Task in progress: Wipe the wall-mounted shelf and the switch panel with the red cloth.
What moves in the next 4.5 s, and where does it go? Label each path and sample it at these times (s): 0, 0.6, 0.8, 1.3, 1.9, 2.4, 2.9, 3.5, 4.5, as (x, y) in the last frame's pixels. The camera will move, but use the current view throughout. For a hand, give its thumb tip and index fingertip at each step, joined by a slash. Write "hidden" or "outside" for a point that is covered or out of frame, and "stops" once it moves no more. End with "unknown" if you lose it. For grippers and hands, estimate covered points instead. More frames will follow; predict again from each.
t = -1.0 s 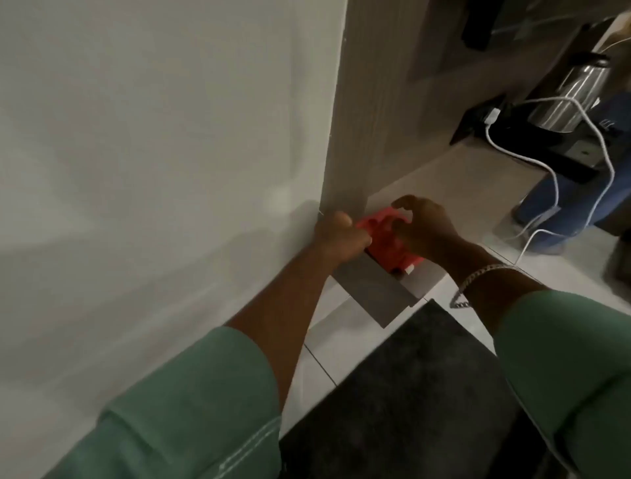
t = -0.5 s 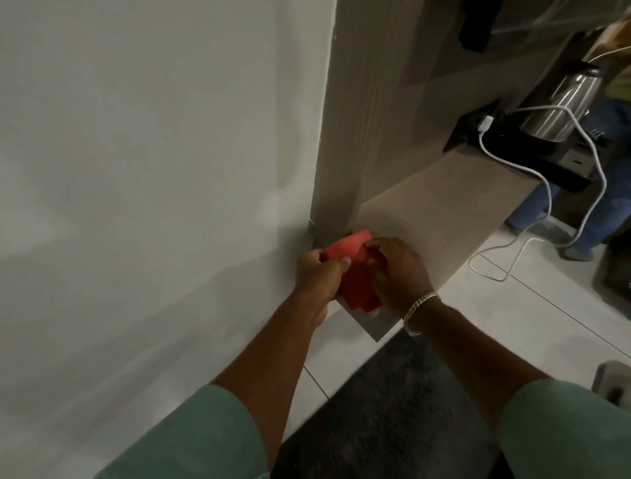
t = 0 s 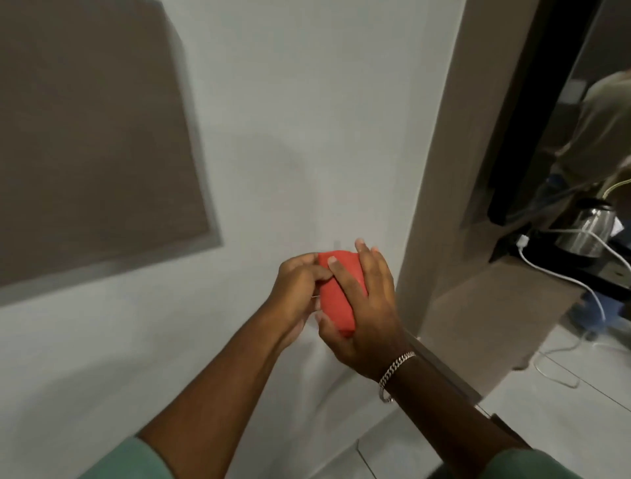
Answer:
red folded cloth: (341, 288) outside outside outside outside outside outside outside outside
right hand: (317, 312)/(329, 258) outside outside outside outside outside outside outside outside

